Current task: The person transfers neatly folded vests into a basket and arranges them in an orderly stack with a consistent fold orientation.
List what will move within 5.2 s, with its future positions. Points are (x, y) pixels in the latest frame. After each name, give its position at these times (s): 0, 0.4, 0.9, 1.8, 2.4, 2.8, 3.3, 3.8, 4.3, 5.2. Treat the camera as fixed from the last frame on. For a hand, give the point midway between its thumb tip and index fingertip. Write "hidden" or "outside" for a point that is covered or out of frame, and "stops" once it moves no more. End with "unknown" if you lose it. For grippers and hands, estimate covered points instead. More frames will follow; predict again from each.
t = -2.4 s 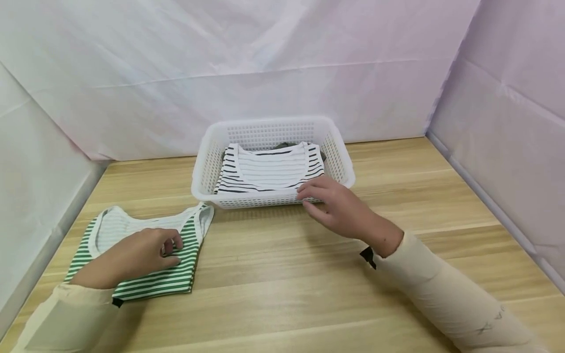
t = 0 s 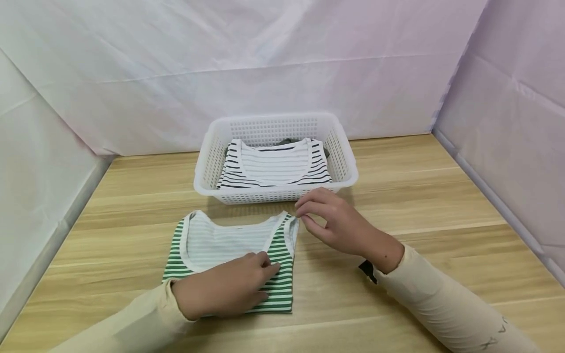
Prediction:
green and white striped vest: (232, 265) (255, 265) (275, 263) stops
left hand: (275, 284) (300, 295) (318, 300) (263, 230) (233, 223) (228, 223) (228, 226) (228, 236) (228, 250) (237, 240)
right hand: (299, 219) (303, 224) (316, 224) (322, 227) (327, 231) (327, 231) (329, 217) (328, 226) (325, 231) (320, 224)

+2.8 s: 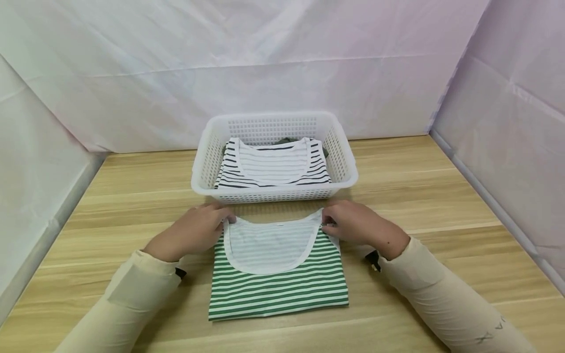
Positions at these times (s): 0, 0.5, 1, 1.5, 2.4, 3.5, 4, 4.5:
green and white striped vest: (278, 267) (278, 266) (278, 267) (279, 267) (277, 263) (279, 264) (279, 260) (284, 214)
left hand: (226, 223) (226, 226) (226, 236) (226, 250) (235, 241) (243, 241) (239, 237) (229, 186)
right hand: (326, 231) (329, 218) (327, 227) (325, 232) (319, 225) (313, 230) (313, 226) (332, 178)

